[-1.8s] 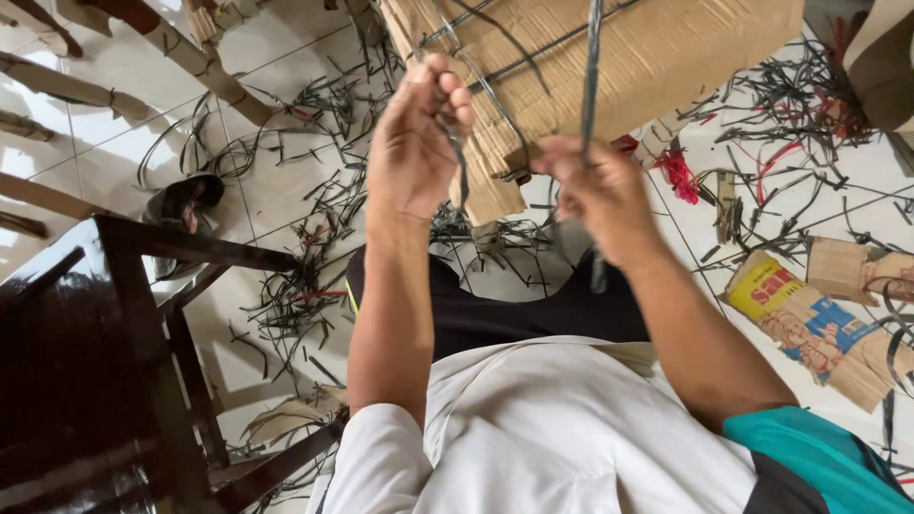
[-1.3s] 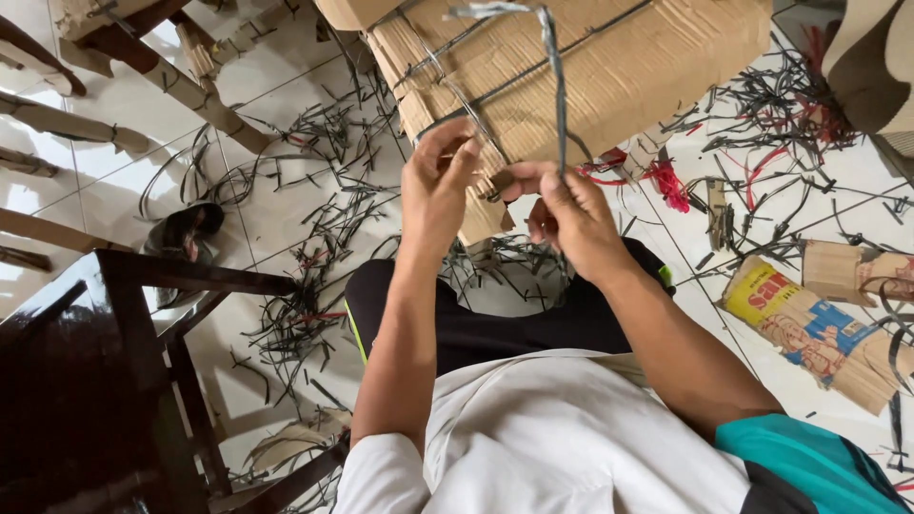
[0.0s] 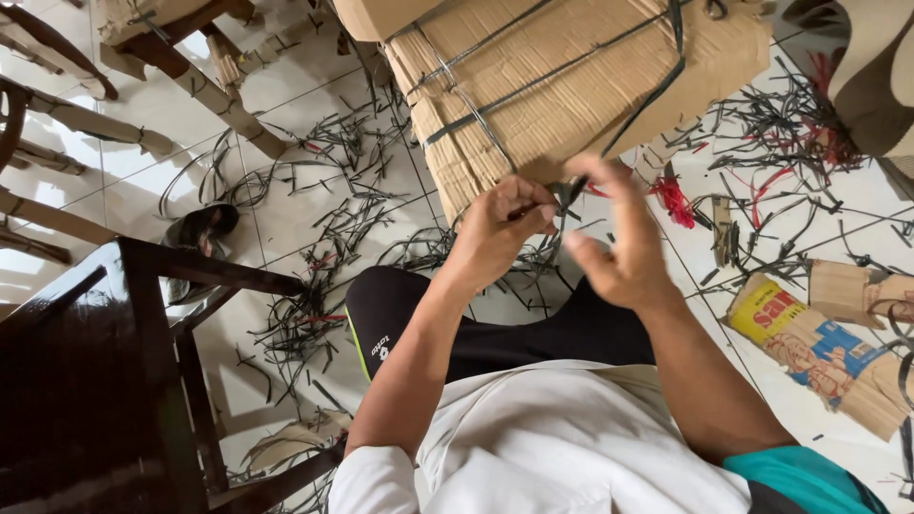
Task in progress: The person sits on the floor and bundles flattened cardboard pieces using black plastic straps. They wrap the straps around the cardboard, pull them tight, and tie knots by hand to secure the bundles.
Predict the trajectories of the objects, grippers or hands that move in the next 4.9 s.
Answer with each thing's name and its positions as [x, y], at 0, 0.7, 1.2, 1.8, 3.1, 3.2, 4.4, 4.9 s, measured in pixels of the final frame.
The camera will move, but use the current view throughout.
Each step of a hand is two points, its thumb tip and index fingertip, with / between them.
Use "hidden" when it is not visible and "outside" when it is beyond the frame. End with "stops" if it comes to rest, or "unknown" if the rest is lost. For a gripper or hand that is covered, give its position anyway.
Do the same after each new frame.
black plastic strap: [628, 121] [539, 107] hidden hidden hidden hidden hidden outside
left hand: [552, 208]/[553, 203] [471, 68]/[469, 98] unknown
right hand: [564, 228]/[578, 160] [595, 62]/[591, 92] unknown

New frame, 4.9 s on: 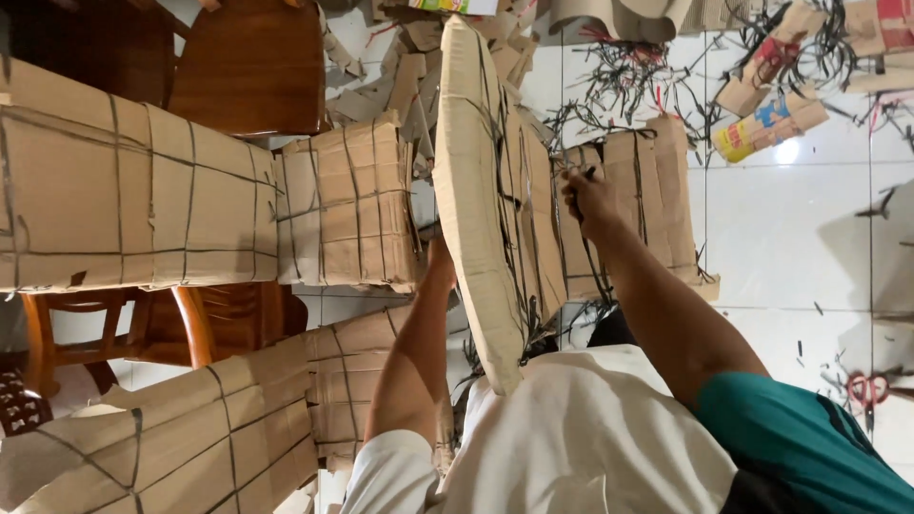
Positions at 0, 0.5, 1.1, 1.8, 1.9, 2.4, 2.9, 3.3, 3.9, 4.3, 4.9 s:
black plastic strap: [536, 164] [553, 202] [577, 276] [600, 324] [599, 323] [605, 315] [598, 333] [600, 342] [575, 347] [583, 378] [595, 378]
left hand: [447, 217]/[455, 226] [464, 288]/[474, 296] [528, 337]/[531, 349] [573, 345]/[582, 345] [581, 345]/[587, 347] [583, 356]/[570, 351] [608, 351]/[608, 349] [598, 352]/[604, 353] [571, 355]/[575, 354] [551, 339]/[536, 338] [571, 312]/[519, 323]
right hand: [573, 173]/[566, 176] [569, 233]/[558, 240] [596, 324]/[587, 335] [614, 360]/[607, 369] [611, 363]/[607, 365] [623, 362]/[623, 362] [608, 390]/[610, 386] [620, 376]/[618, 350] [619, 392]/[621, 394] [622, 415]/[626, 422] [639, 417]/[639, 423]

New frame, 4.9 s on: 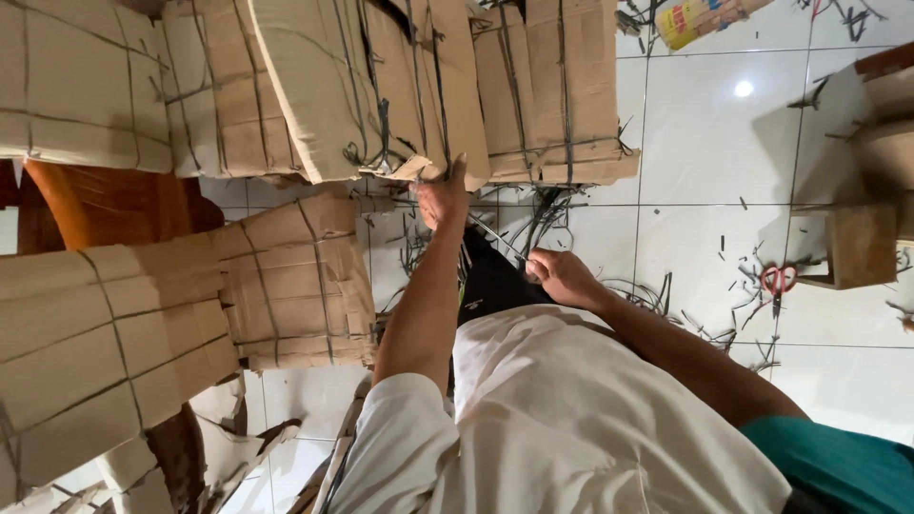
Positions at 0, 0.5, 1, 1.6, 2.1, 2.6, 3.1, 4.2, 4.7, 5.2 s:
black plastic strap: [488, 231] [489, 225] [494, 222] [471, 173] [421, 80] [431, 83] [431, 89] [435, 140] [446, 150] [451, 154]
left hand: [464, 162]/[416, 183] [444, 170]/[434, 186] [452, 203]/[440, 182] [451, 208]/[452, 193] [448, 196]/[441, 202] [465, 186]/[453, 197] [453, 192]/[449, 183] [419, 193]/[443, 197] [454, 210]/[450, 200] [455, 194]/[452, 202]
right hand: [528, 264]/[529, 272] [537, 258]/[539, 269] [547, 254]/[547, 263] [485, 131]/[483, 121] outside outside outside [440, 173]/[448, 175] [447, 174]/[448, 177] [460, 181]/[455, 185]

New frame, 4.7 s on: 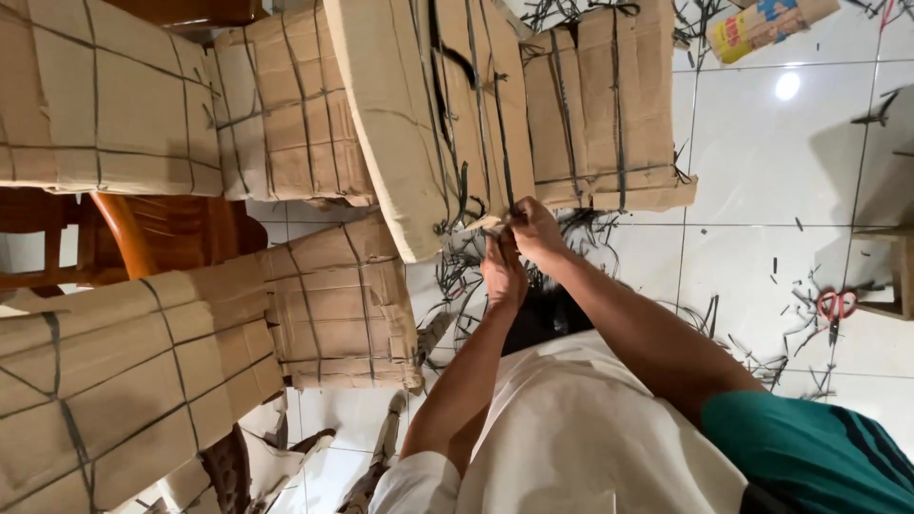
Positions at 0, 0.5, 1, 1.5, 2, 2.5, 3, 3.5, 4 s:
black plastic strap: [508, 186] [511, 188] [509, 205] [513, 219] [519, 248] [508, 266] [522, 228] [517, 254] [524, 239]
left hand: [514, 247]/[509, 234] [512, 228]/[509, 234] [515, 220]/[508, 226] [500, 236]/[512, 236] [510, 276]/[523, 262] [510, 288]/[518, 283] [472, 244]/[445, 239] [533, 305]/[538, 301] [506, 250]/[487, 238]
right hand: [510, 212]/[510, 214] [522, 218]/[516, 221] [517, 239]/[513, 233] [520, 242]/[515, 242] [519, 252]/[507, 253] [513, 260]/[503, 265] [526, 232]/[510, 234] [513, 261]/[495, 262] [516, 252]/[507, 252]

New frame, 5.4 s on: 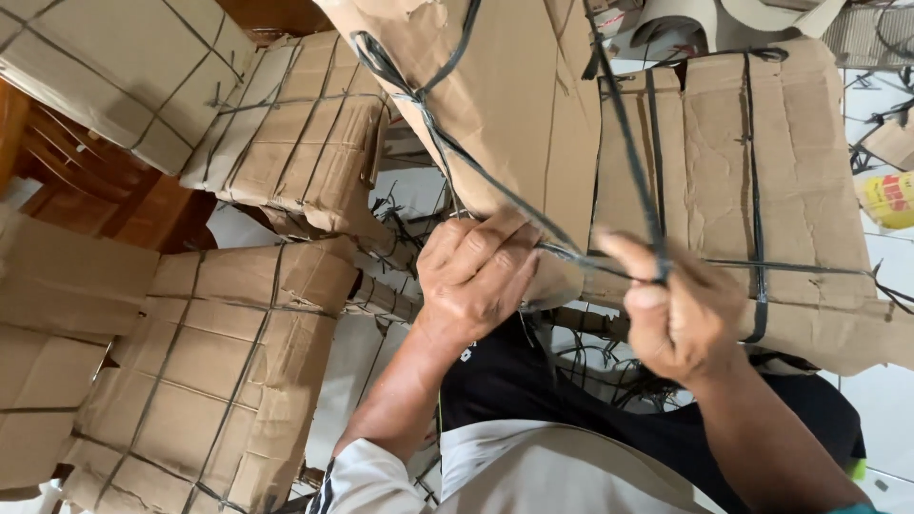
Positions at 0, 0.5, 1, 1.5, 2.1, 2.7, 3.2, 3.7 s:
black plastic strap: [588, 261] [595, 251] [568, 283] [573, 281] [582, 288] [588, 275] [556, 264] [542, 268]
left hand: [543, 240]/[543, 243] [550, 238]/[550, 235] [544, 271]/[545, 270] [545, 263]/[546, 259] [572, 243]/[588, 231] [584, 263]/[583, 248] [545, 235]/[553, 228] [541, 246]/[545, 247]
right hand: [661, 292]/[620, 262] [638, 265]/[607, 224] [592, 281]/[579, 273] [605, 285]/[588, 285] [576, 306]/[583, 310] [701, 321]/[646, 239] [629, 243]/[613, 218] [552, 260]/[563, 223]

